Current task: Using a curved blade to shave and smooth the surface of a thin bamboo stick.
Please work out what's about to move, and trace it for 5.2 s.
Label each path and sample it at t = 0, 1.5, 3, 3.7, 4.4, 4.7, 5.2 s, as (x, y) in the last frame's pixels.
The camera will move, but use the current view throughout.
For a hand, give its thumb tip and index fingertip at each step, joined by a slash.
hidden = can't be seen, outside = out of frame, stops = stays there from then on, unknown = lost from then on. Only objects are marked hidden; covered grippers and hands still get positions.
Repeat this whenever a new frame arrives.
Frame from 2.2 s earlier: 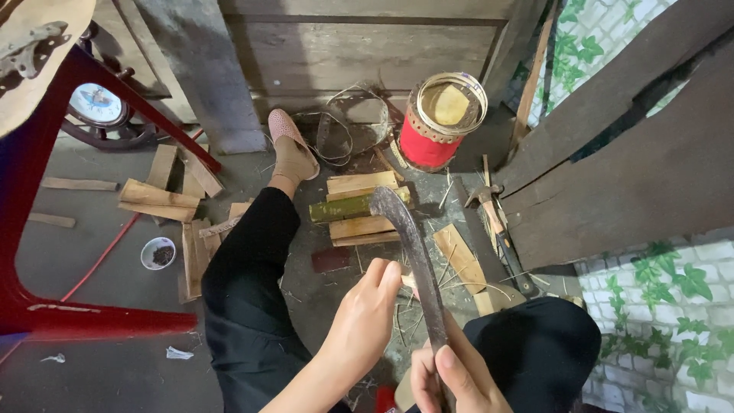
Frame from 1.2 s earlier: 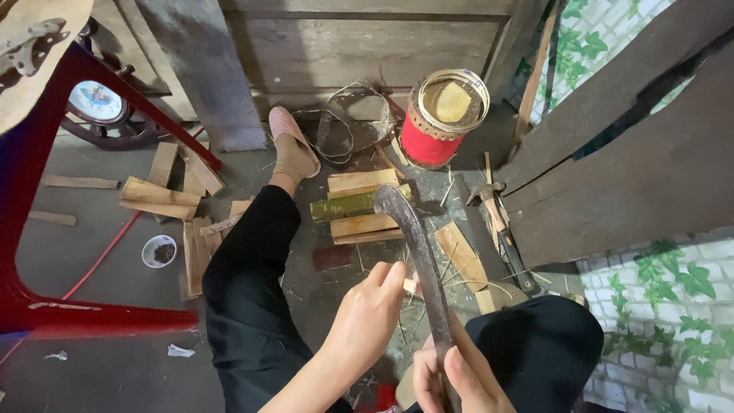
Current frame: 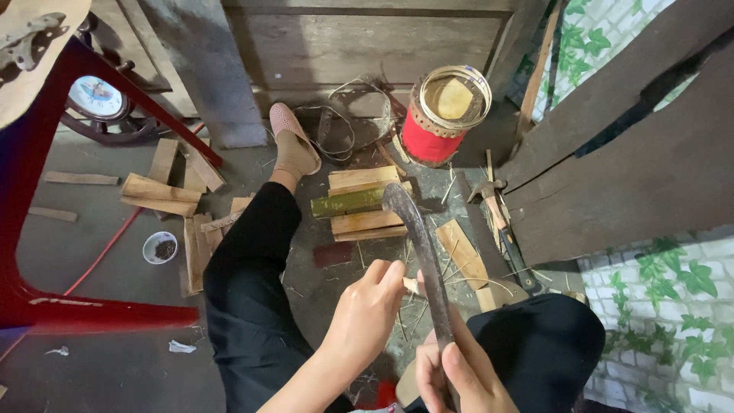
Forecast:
curved sickle blade: (436, 293) (429, 296) (425, 292) (450, 280) (429, 297) (421, 301) (400, 321)
thin bamboo stick: (411, 285) (407, 284) (399, 270) (259, 170) (330, 309) (301, 340) (322, 328)
left hand: (400, 294)/(400, 276) (397, 294)/(397, 275) (389, 281)/(389, 268) (191, 55)/(183, 22) (370, 243)/(371, 249) (323, 236)/(317, 239) (314, 344)/(312, 346)
right hand: (449, 340)/(424, 278) (447, 344)/(418, 286) (445, 329)/(411, 275) (469, 298)/(435, 258) (445, 308)/(419, 276) (435, 303)/(406, 284) (410, 314)/(370, 310)

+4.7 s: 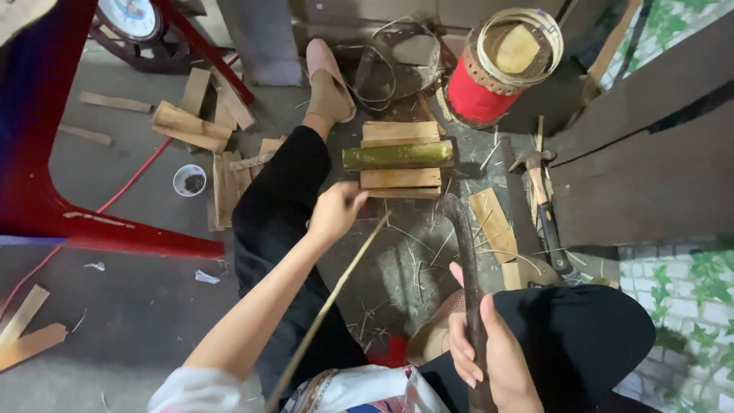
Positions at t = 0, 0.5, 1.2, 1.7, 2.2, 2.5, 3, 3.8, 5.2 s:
curved sickle blade: (471, 287) (444, 303) (390, 317) (379, 298) (370, 295) (365, 307) (369, 333) (314, 377) (359, 332)
thin bamboo stick: (330, 301) (351, 290) (383, 279) (387, 272) (391, 268) (392, 278) (414, 307) (392, 357) (402, 311)
left hand: (363, 198)/(356, 200) (342, 305)/(339, 306) (354, 313)/(365, 316) (346, 309)/(351, 312) (360, 297)/(370, 297) (354, 309)/(361, 306) (365, 343)/(375, 333) (314, 380)/(318, 389) (353, 335)/(352, 343)
right hand: (489, 294)/(454, 265) (459, 301)/(411, 286) (394, 356)/(402, 295) (381, 317)/(383, 279) (377, 328)/(370, 304) (372, 338)/(360, 335) (383, 369)/(370, 362) outside/(346, 391) (379, 369)/(368, 382)

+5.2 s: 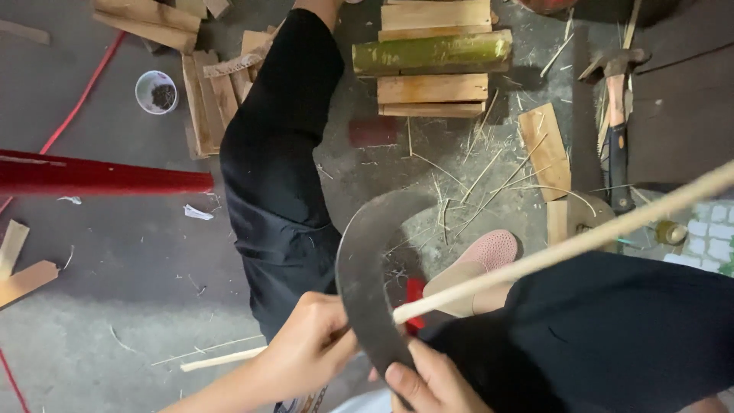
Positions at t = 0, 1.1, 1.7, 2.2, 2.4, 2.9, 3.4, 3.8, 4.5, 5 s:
curved sickle blade: (370, 315) (520, 288) (380, 294) (401, 284) (399, 287) (438, 291) (464, 241) (439, 213) (506, 194) (552, 177)
thin bamboo stick: (427, 304) (330, 259) (404, 259) (350, 263) (303, 262) (250, 228) (264, 168) (315, 189) (521, 129) (636, 120)
left hand: (362, 334)/(361, 346) (307, 289)/(324, 281) (365, 294)/(376, 284) (343, 296)/(348, 257) (313, 265)/(322, 239) (321, 212)/(320, 206) (357, 187)/(353, 187) (394, 211)/(392, 216) (389, 167)/(375, 185) (418, 78)/(432, 36)
right hand: (394, 368)/(381, 372) (515, 340)/(489, 304) (394, 343)/(378, 323) (398, 325)/(413, 285) (391, 320)/(416, 278) (428, 303)/(418, 289) (462, 237)/(443, 207) (422, 209)/(411, 175) (492, 178)/(472, 183) (538, 181)/(506, 190)

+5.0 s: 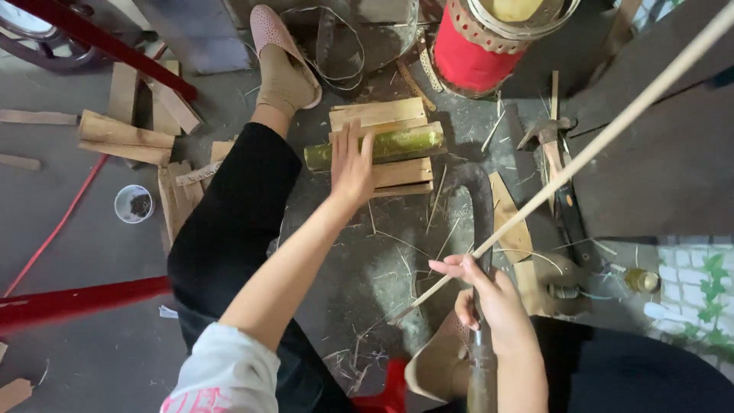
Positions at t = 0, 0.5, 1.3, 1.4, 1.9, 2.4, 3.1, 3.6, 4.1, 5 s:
curved sickle blade: (483, 252) (483, 249) (441, 262) (419, 252) (421, 281) (449, 292) (522, 262) (501, 272) (435, 269) (431, 287)
thin bamboo stick: (539, 197) (549, 205) (478, 156) (475, 168) (320, 203) (475, 208) (573, 238) (575, 222) (502, 179) (335, 127)
green bamboo segment: (377, 146) (374, 153) (388, 181) (388, 181) (388, 181) (388, 181) (408, 230) (397, 244) stops
wooden slat platform: (385, 164) (382, 172) (403, 193) stops
left hand: (364, 166)/(369, 133) (381, 186)/(385, 128) (469, 283)/(450, 208) (456, 266)/(438, 227) (347, 240)/(363, 232) (395, 202)/(399, 190) (383, 237)/(383, 218) (387, 249)/(383, 228) (474, 270)/(451, 247) (364, 155)/(377, 168)
right hand: (470, 258)/(447, 266) (471, 257)/(449, 268) (433, 268)/(419, 271) (416, 274)/(404, 278) (407, 290)/(406, 273) (432, 280)/(424, 288) (504, 268)/(482, 269) (483, 268)/(466, 272) (418, 284)/(416, 302) (420, 295)/(416, 298)

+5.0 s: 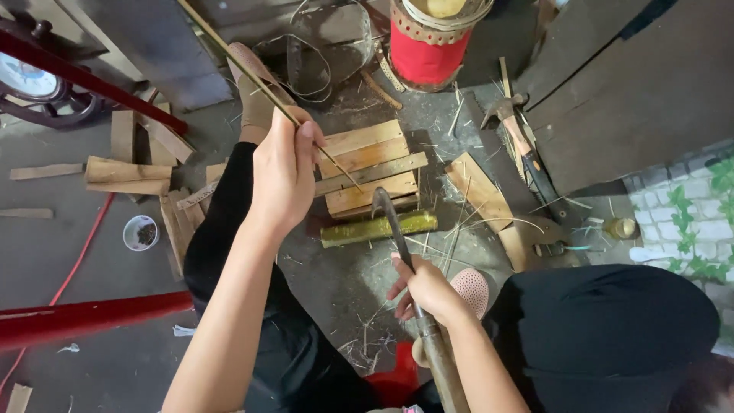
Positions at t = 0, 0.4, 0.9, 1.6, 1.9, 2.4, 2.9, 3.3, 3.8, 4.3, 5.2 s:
curved sickle blade: (405, 255) (400, 226) (371, 207) (358, 198) (360, 193) (361, 194) (414, 214) (440, 219) (379, 249) (401, 304) (381, 328)
thin bamboo stick: (275, 101) (273, 103) (246, 105) (220, 113) (214, 111) (205, 113) (241, 98) (212, 192) (334, 250) (381, 307) (337, 352)
left hand: (303, 122)/(317, 132) (302, 126)/(316, 139) (303, 135)/(315, 140) (292, 134)/(304, 137) (290, 131)/(297, 133) (288, 138)/(301, 141) (296, 129)/(303, 128) (207, 181)/(202, 163) (253, 284)/(258, 265) (337, 407)/(328, 388) (318, 397)/(331, 372)
right hand: (395, 261)/(395, 268) (398, 238)/(397, 235) (370, 215)/(363, 216) (361, 215)/(358, 213) (361, 213)/(358, 209) (360, 214)/(356, 217) (399, 224)/(400, 241) (421, 222)/(416, 219) (370, 275)/(350, 254) (387, 339)/(369, 288) outside/(398, 411)

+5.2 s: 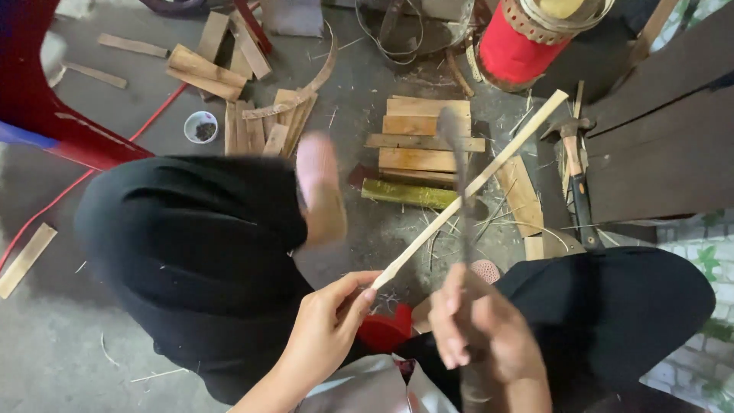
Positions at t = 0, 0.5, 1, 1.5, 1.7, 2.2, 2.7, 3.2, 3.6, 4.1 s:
curved sickle blade: (466, 235) (360, 247) (369, 249) (359, 261) (343, 270) (299, 302) (466, 247) (359, 259) (350, 269) (324, 297)
thin bamboo stick: (396, 266) (388, 223) (392, 228) (390, 235) (391, 252) (371, 286) (325, 256) (395, 241) (397, 252) (389, 283)
left hand: (371, 297)/(384, 283) (351, 257)/(361, 259) (358, 253)/(379, 242) (359, 260)/(362, 265) (346, 278)/(348, 281) (308, 310)/(322, 309) (305, 273)/(313, 278) (354, 266)/(360, 271) (350, 276)/(351, 282) (337, 302)/(335, 312)
right hand: (482, 303)/(457, 310) (366, 284)/(358, 278) (375, 277)/(363, 281) (374, 286)/(365, 301) (368, 301)/(359, 320) (342, 341)/(330, 333) (469, 288)/(461, 294) (377, 292)/(371, 310) (367, 303)/(363, 325) (355, 337)/(345, 356)

